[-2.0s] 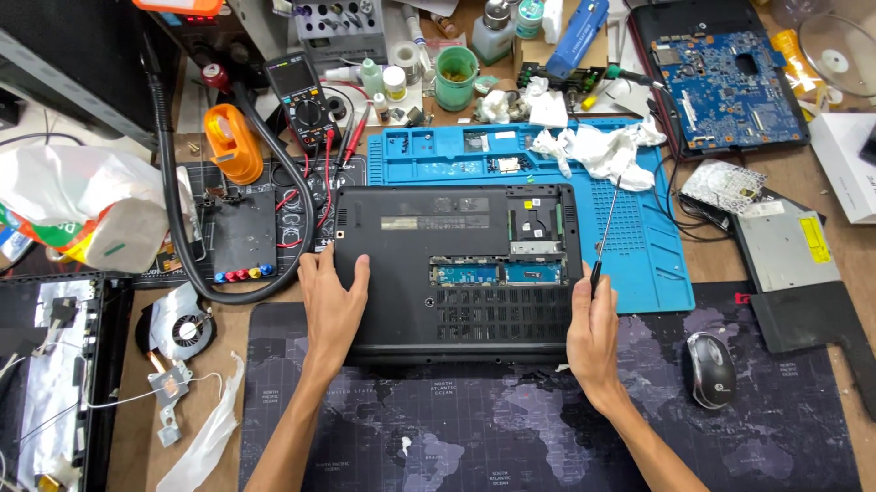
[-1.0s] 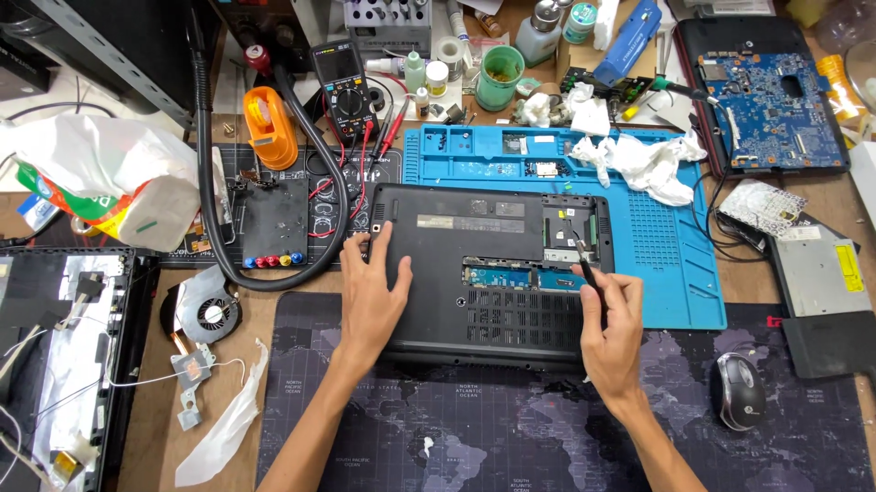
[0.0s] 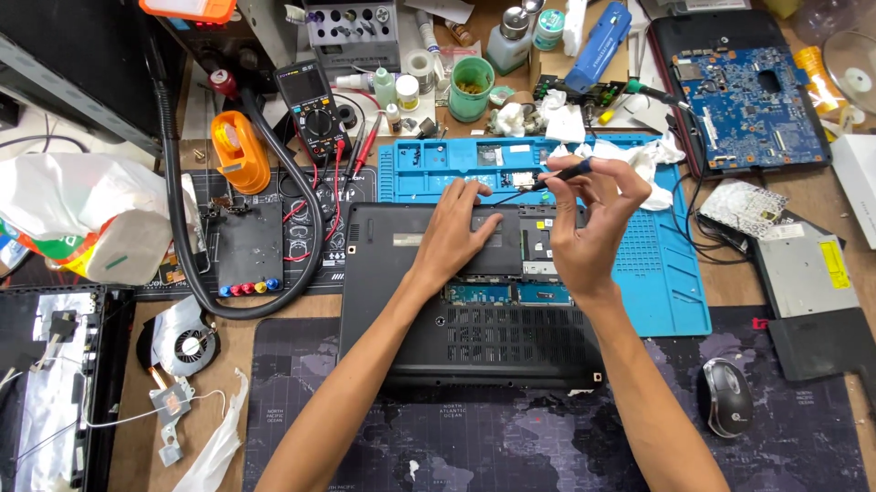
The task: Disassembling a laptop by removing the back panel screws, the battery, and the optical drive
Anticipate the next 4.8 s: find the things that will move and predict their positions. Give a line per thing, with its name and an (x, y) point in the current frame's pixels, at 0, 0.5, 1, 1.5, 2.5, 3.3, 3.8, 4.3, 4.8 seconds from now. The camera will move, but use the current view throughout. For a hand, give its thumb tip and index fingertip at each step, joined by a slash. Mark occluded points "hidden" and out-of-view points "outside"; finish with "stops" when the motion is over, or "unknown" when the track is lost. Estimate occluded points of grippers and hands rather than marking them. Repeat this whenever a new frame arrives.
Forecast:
dark-handled precision screwdriver: (547, 180) (490, 162) (405, 167) (393, 161) (377, 160) (378, 152) (378, 160) stops
left hand: (499, 217)/(491, 195) (433, 225)/(424, 201) (413, 220)/(404, 203) (407, 210)/(404, 206) stops
right hand: (556, 175)/(596, 162) (502, 152)/(540, 133) (413, 159)/(428, 131) (379, 160)/(399, 138) (366, 153)/(378, 133) (368, 140)/(372, 117) (371, 149)/(381, 124) (365, 142)/(372, 121) (368, 147)/(375, 127)

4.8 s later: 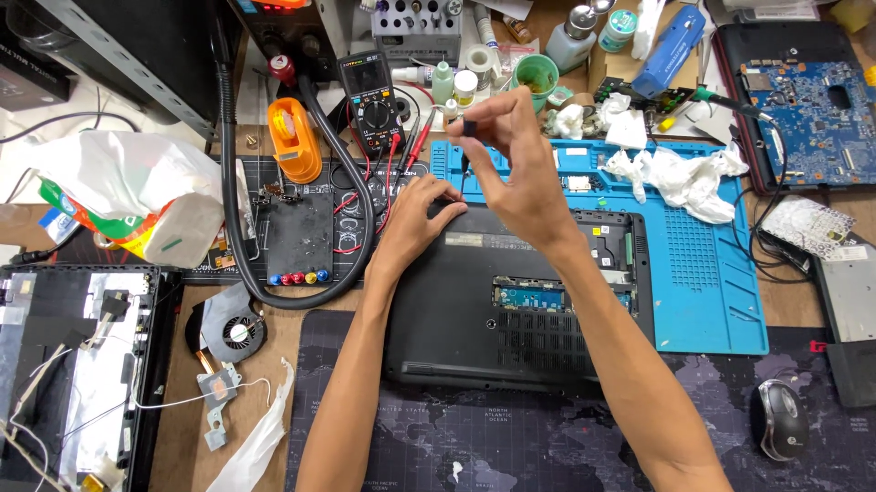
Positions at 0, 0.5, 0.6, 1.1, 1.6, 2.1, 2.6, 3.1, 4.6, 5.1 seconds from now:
dark-handled precision screwdriver: (465, 157) (476, 150) (492, 147) (499, 157) (546, 148) (657, 248) (661, 264) (667, 259) (624, 182) (609, 176)
left hand: (466, 207)/(461, 205) (464, 202)/(462, 202) (462, 203)/(461, 203) (444, 202)/(459, 194) (461, 201)/(460, 201) (469, 199)/(460, 201) (478, 162)/(473, 159) (476, 144)/(468, 145) (566, 224)/(553, 210) (563, 223)/(550, 211)
right hand: (459, 143)/(471, 122) (480, 133)/(499, 96) (503, 126)/(526, 91) (508, 143)/(535, 110) (546, 141)/(591, 108) (609, 236)/(587, 221) (617, 247)/(599, 230) (623, 245)/(605, 228) (629, 180)/(668, 154) (601, 156)/(626, 147)

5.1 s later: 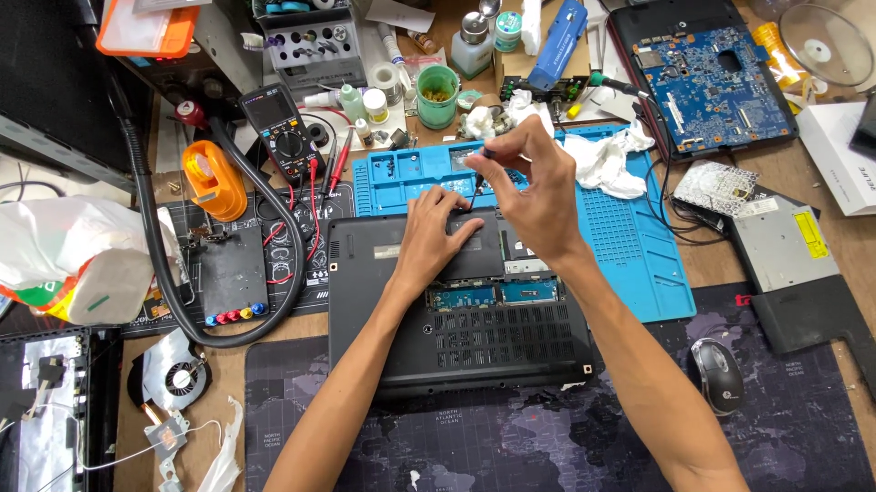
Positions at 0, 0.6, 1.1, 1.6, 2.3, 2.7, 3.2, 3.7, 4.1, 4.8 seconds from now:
dark-handled precision screwdriver: (482, 175) (479, 173) (481, 174) (479, 172) (474, 174) (478, 175) (480, 173) (469, 173) (428, 175) (307, 233)
left hand: (481, 221)/(468, 211) (480, 221)/(468, 211) (480, 222)/(468, 211) (479, 221)/(467, 211) (475, 220)/(468, 210) (474, 219)/(469, 209) (475, 220)/(470, 209) (423, 238)/(426, 216) (306, 239)/(321, 226) (307, 266)/(325, 246)
right hand: (471, 158)/(489, 146) (470, 155)/(490, 143) (477, 158)/(495, 141) (472, 157)/(491, 138) (464, 157)/(484, 139) (468, 157)/(491, 137) (472, 156)/(496, 135) (455, 156)/(478, 132) (420, 161)/(436, 130) (313, 222)/(311, 193)

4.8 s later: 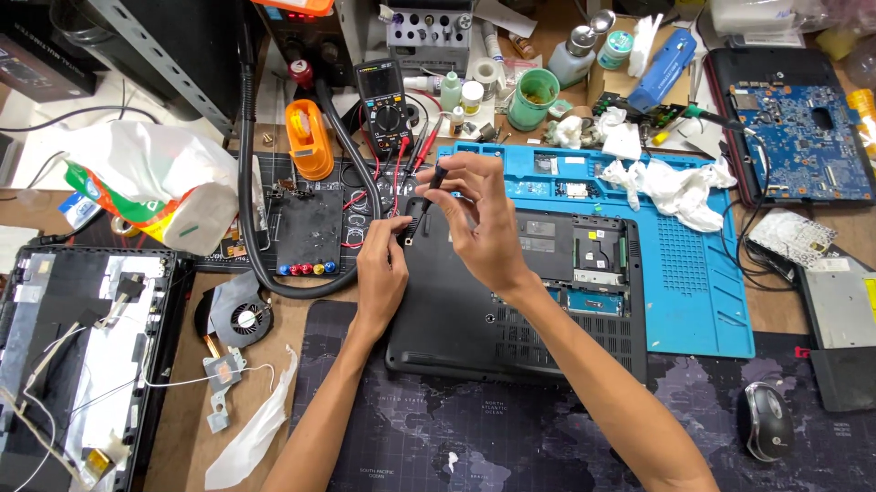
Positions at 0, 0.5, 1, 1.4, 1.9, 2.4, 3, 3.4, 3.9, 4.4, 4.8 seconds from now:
dark-handled precision screwdriver: (428, 200) (410, 208) (402, 212) (403, 209) (398, 208) (391, 225) (393, 210) stops
left hand: (390, 236)/(413, 220) (396, 240)/(404, 231) (408, 241)/(407, 240) (409, 241)/(407, 241) (407, 242)/(405, 242) (410, 241)/(407, 241) (405, 245)/(406, 241) stops
right hand: (433, 191)/(445, 162) (404, 206)/(420, 183) (397, 207)/(394, 187) (390, 202)/(409, 189) (376, 205)/(391, 184) (356, 220)/(361, 204) (383, 190)/(386, 181) (384, 190)/(389, 178) (385, 189)/(384, 173) (359, 206)/(376, 181) (367, 198)/(371, 177)

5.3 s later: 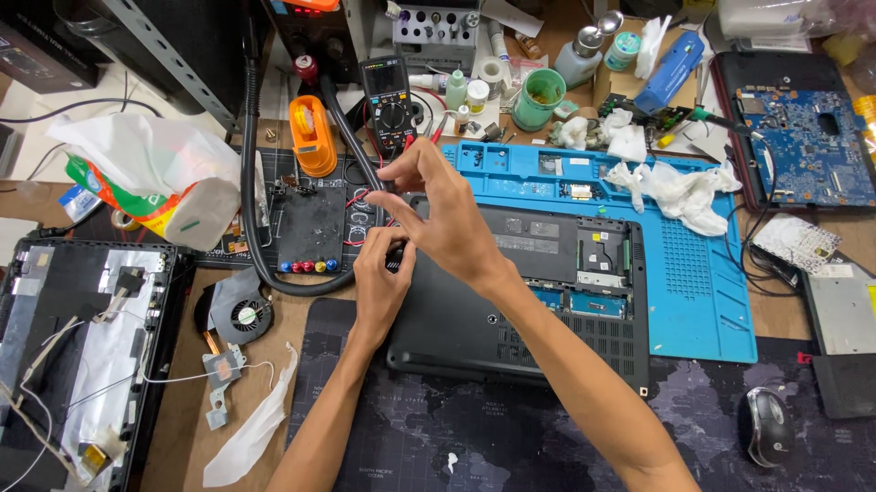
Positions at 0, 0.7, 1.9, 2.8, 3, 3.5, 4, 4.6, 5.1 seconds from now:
dark-handled precision screwdriver: (396, 205) (393, 204) (420, 201) (431, 193) (500, 195) (642, 260) stops
left hand: (409, 243)/(410, 242) (409, 242)/(409, 241) (388, 239)/(403, 229) (403, 238)/(410, 236) (402, 235)/(408, 235) (416, 235)/(410, 239) (445, 204)/(441, 213) (476, 159)/(477, 160) (456, 157)/(467, 155)
right hand: (371, 195)/(384, 171) (383, 199)/(377, 168) (419, 203)/(421, 162) (434, 195)/(437, 157) (494, 200)/(486, 174) (594, 246)/(581, 234) stops

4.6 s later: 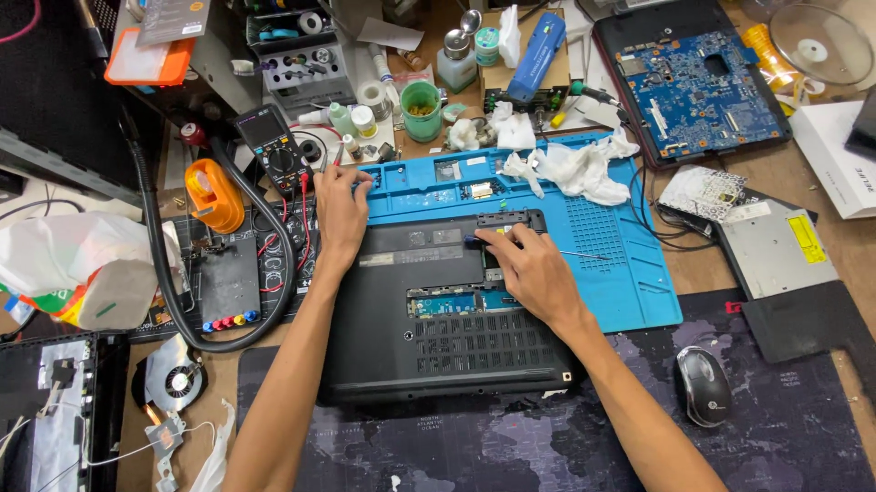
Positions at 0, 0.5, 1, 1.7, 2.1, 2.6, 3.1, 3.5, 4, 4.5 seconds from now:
left hand: (368, 182)/(369, 184) (350, 185)/(360, 180) (353, 189)/(361, 180) (353, 188)/(366, 183) (353, 192)/(367, 182) (352, 194)/(366, 181) (352, 193)/(364, 179) (354, 193)/(367, 181) (351, 195)/(361, 186) (346, 194)/(358, 179)

